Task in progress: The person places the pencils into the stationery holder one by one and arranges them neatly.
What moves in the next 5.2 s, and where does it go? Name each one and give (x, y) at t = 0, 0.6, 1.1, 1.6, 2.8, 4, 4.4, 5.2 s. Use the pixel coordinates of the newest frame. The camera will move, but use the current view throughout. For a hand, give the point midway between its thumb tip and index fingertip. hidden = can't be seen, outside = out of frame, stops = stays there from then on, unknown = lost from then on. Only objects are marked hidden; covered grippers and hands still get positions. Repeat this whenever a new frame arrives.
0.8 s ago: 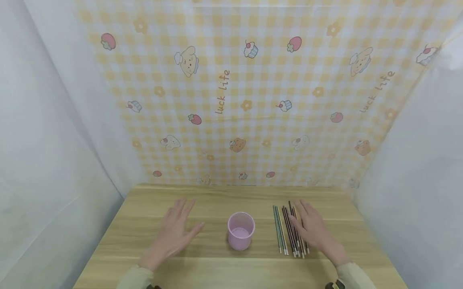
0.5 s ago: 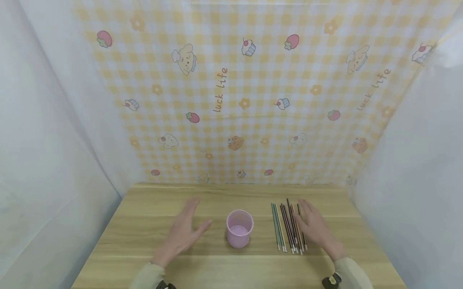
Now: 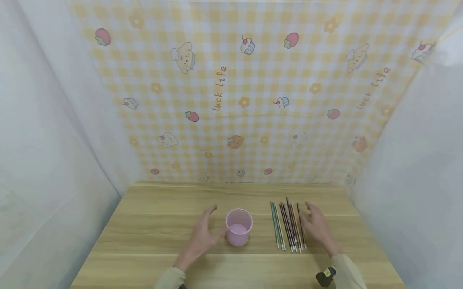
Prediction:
black pencil: (302, 226) (302, 226) (302, 224) (305, 227) (291, 195) (244, 197) (240, 205) (237, 215)
left hand: (219, 218) (233, 225) stops
right hand: (302, 208) (300, 215) (300, 218) (301, 220) (291, 190) (243, 190) (238, 199) (238, 207)

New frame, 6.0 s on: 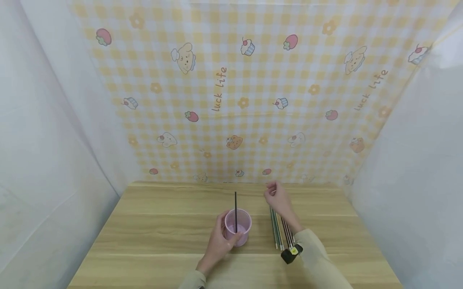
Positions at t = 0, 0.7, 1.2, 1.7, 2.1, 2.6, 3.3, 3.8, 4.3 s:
yellow pencil: (296, 226) (296, 226) (296, 226) (296, 226) (297, 226) (300, 227) (303, 219) (292, 201) (275, 192)
right hand: (264, 191) (287, 187) (294, 203) (293, 213) (294, 214) (296, 215) (301, 201) (291, 183) (277, 172)

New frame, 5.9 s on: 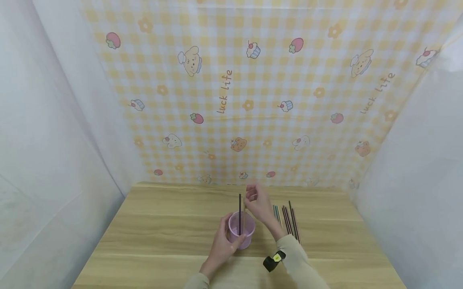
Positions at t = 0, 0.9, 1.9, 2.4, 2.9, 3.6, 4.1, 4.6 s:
reddish-brown pencil: (298, 232) (298, 232) (298, 232) (298, 232) (299, 232) (303, 234) (304, 230) (300, 218)
right hand: (243, 196) (247, 201) (282, 204) (291, 213) (296, 217) (298, 221) (300, 215) (298, 200)

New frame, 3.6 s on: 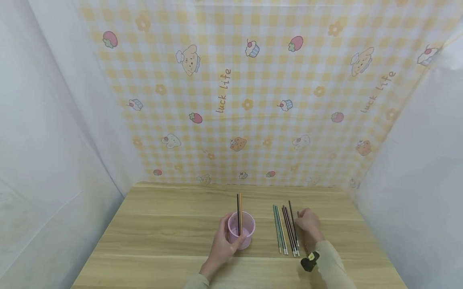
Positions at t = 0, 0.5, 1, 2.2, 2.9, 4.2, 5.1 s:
reddish-brown pencil: (303, 234) (304, 230) (300, 218) (263, 192) (248, 207) (243, 216) (243, 216)
right hand: (298, 221) (300, 215) (297, 200) (264, 175) (247, 192) (255, 199) (285, 202)

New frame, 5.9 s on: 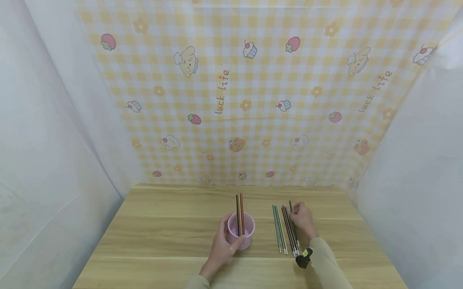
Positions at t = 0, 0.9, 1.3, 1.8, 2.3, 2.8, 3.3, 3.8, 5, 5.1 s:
dark pencil with white eraser: (295, 227) (301, 228) (299, 223) (292, 211) (278, 201) (264, 193) (250, 202) (245, 214) stops
right hand: (292, 213) (297, 216) (296, 209) (291, 197) (278, 187) (266, 181) (250, 191) (244, 204) (274, 198) (277, 198)

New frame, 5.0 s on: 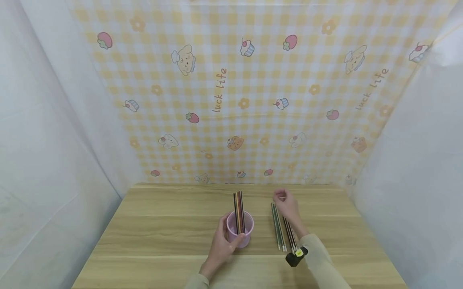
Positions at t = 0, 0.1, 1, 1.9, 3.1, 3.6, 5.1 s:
dark red striped pencil: (290, 230) (290, 230) (290, 230) (297, 229) (297, 218) (287, 203) (247, 210)
right hand: (272, 196) (276, 196) (288, 205) (292, 218) (293, 200) (286, 182) (246, 194)

